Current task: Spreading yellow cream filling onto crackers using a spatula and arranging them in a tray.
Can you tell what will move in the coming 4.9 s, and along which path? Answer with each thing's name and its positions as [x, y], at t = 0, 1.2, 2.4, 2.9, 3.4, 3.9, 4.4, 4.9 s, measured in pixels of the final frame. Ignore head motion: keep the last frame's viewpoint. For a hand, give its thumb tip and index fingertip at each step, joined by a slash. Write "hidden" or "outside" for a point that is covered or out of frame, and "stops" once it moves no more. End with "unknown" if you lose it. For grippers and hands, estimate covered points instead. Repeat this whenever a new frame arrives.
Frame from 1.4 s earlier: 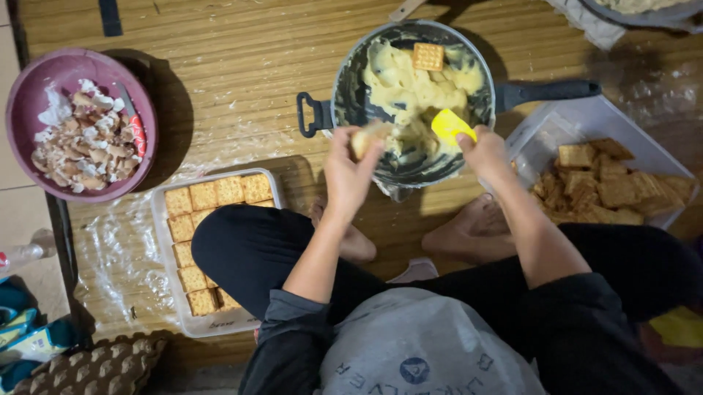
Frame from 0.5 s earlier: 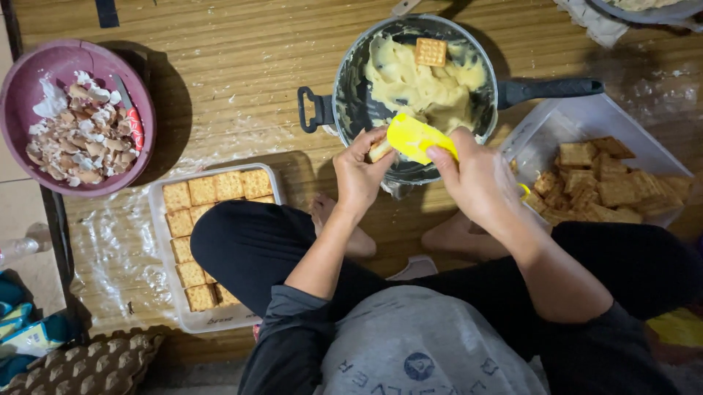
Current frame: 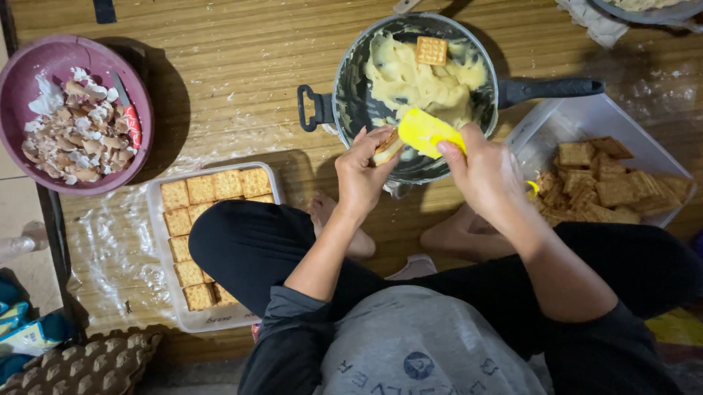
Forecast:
yellow spatula: [429, 133] [441, 125] [453, 124] [498, 142] [413, 139] [471, 128] [437, 129] [424, 132]
cream-filled cracker sandwich: [387, 148] [388, 141] [393, 142] [386, 138] [380, 144] [375, 131] [388, 139] [385, 141]
left hand: [404, 152]/[393, 136] [404, 151]/[388, 131] [404, 149]/[395, 131] [395, 146]/[382, 128] [393, 148]/[386, 131] [390, 141]/[373, 126] [405, 148]/[390, 127] [403, 146]/[391, 126]
right hand: [444, 146]/[461, 147] [449, 138]/[471, 141] [461, 134]/[476, 139] [508, 148]/[518, 160] [424, 149]/[441, 148] [477, 136]/[493, 143] [447, 140]/[461, 146] [437, 144]/[453, 146]

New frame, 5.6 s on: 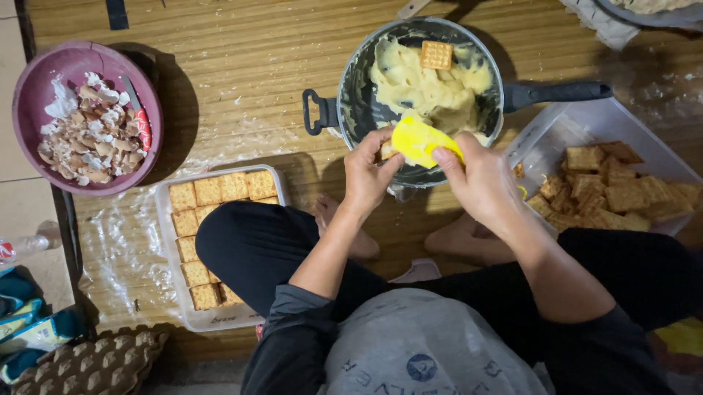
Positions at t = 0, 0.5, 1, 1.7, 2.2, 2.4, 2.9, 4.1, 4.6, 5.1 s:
yellow spatula: [424, 142] [429, 138] [485, 136] [446, 134] [425, 135] [454, 122] [524, 147] [448, 129] [508, 145] [414, 146]
cream-filled cracker sandwich: [389, 149] [391, 149] [395, 139] [390, 143] [389, 148] [394, 145] [389, 145] [397, 141] [379, 139] [382, 150]
left hand: [407, 153]/[398, 134] [410, 151]/[399, 132] [405, 147]/[392, 131] [405, 146]/[392, 138] [403, 148]/[393, 139] [406, 148]/[394, 137] [401, 148]/[380, 133] [406, 150]/[394, 134] [395, 144]/[379, 128] [398, 148]/[388, 134]
right hand: [436, 153]/[455, 156] [440, 148]/[460, 153] [495, 142]/[502, 151] [455, 148]/[479, 150] [436, 146]/[456, 148] [464, 135]/[484, 139] [528, 147]/[542, 162] [453, 140]/[471, 145] [519, 150]/[527, 159] [428, 159]/[451, 156]

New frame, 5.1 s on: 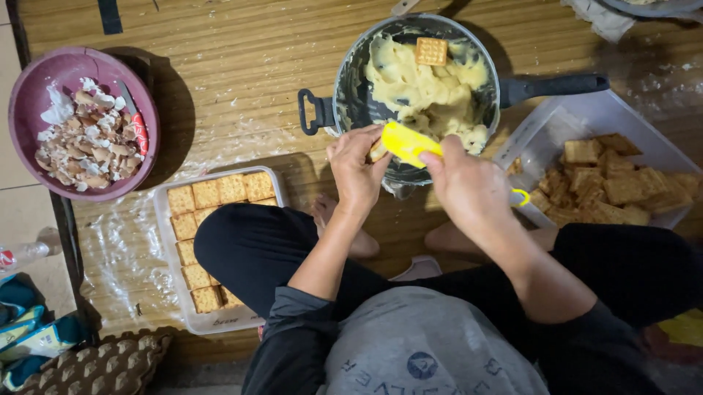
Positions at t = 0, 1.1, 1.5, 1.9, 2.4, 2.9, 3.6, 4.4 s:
yellow spatula: [411, 145] [518, 135] [426, 143] [426, 140] [494, 120] [507, 119] [455, 126] [391, 168]
cream-filled cracker sandwich: [379, 149] [390, 152] [388, 147] [390, 149] [386, 147] [396, 147] [389, 143] [306, 124]
left hand: [395, 147]/[385, 134] [409, 157]/[388, 139] [405, 153]/[395, 136] [408, 153]/[397, 136] [401, 150]/[383, 133] [407, 157]/[398, 138] [399, 153]/[385, 134] [296, 125]/[293, 119]
right hand: [426, 157]/[449, 153] [526, 139]/[538, 152] [440, 153]/[455, 150] [442, 149]/[456, 152] [503, 126]/[512, 129] [517, 128]/[535, 136] [460, 142]/[479, 149] [403, 166]/[412, 174]

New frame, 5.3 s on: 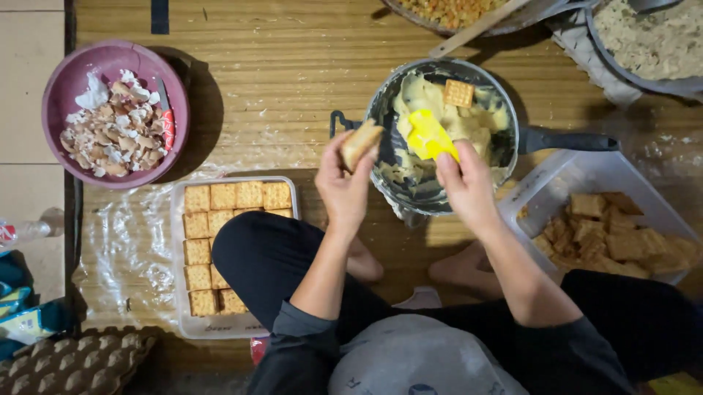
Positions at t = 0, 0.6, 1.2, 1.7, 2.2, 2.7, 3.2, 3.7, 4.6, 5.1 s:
yellow spatula: [432, 136] [405, 163] [443, 149] [431, 151] [447, 142] [432, 150] [433, 154] [469, 155] [443, 140] [462, 141]
cream-filled cracker sandwich: [361, 144] [376, 159] [389, 156] [391, 164] [399, 159] [392, 161] [393, 163] [394, 161] [395, 164] [403, 174]
left hand: [373, 152]/[349, 134] [383, 166]/[375, 147] [397, 164]/[385, 149] [402, 166]/[395, 151] [405, 166]/[396, 152] [397, 166]/[389, 150] [398, 165]/[393, 152] [397, 169]/[384, 148] [395, 162]/[391, 149] [402, 170]/[401, 155]
right hand: [440, 154]/[439, 163] [430, 175]/[427, 165] [452, 166]/[462, 168] [446, 164]/[465, 173] [456, 156]/[472, 169] [441, 161]/[458, 179] [444, 166]/[463, 179] [477, 163]/[489, 171] [451, 159]/[450, 178] [470, 159]/[465, 176]

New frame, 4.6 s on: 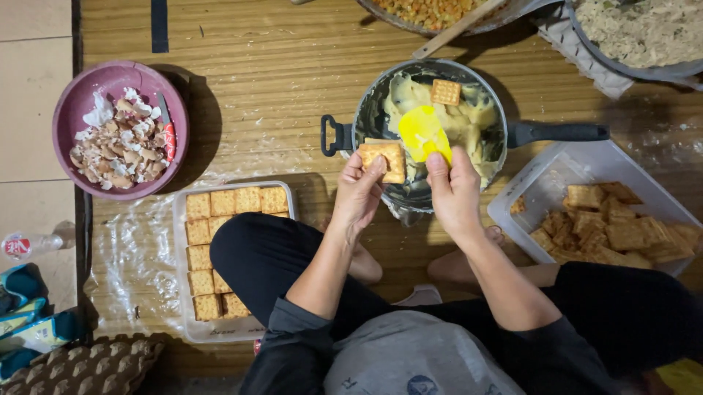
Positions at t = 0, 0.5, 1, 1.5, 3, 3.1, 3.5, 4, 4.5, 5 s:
yellow spatula: [425, 134] [447, 135] [436, 148] [443, 153] [475, 145] [477, 143] [458, 149] [452, 149] [438, 161] [540, 93]
cream-filled cracker sandwich: [382, 160] [391, 171] [396, 174] [402, 174] [255, 222] [128, 254] [204, 325] [229, 311] [223, 310] [262, 305]
left hand: [382, 158]/[378, 146] [389, 166]/[387, 151] [393, 169]/[391, 154] [403, 178]/[394, 151] [272, 206]/[268, 205] [168, 230]/[156, 239] [224, 310]/[222, 316] [238, 332]/[243, 323] [239, 305]/[241, 307] [251, 324]/[255, 308]
right hand: [434, 152]/[435, 170] [456, 153]/[452, 169] [446, 159]/[450, 180] [451, 164]/[466, 176] [474, 170]/[476, 173] [477, 169]/[480, 178] [465, 161]/[466, 172] [460, 161]/[461, 178] [446, 178]/[447, 191] [554, 118]/[556, 134]

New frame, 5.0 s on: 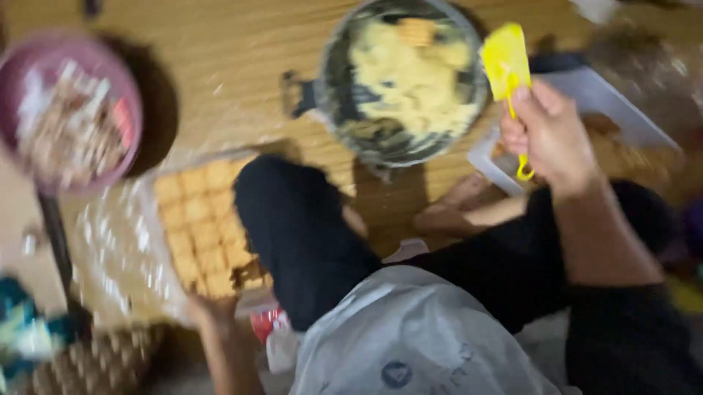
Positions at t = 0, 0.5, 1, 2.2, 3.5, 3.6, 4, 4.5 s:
yellow spatula: [506, 63] outside outside [546, 83] [424, 122] [426, 117] [428, 132] [377, 127]
square cracker: hidden hidden hidden [394, 113] [319, 169] [320, 167] [326, 156] [312, 147]
left hand: [191, 277]/[197, 262] [553, 158]/[564, 146] [562, 176]/[586, 160] [388, 133]/[382, 108] [313, 168]/[315, 164] [315, 167]/[316, 163] [321, 156]/[322, 152] [300, 146]/[306, 144]
right hand: [515, 92]/[515, 110] outside outside [562, 106]/[567, 114] [435, 137]/[443, 136] [444, 126]/[448, 126] [431, 137]/[439, 142] [382, 124]/[386, 136]

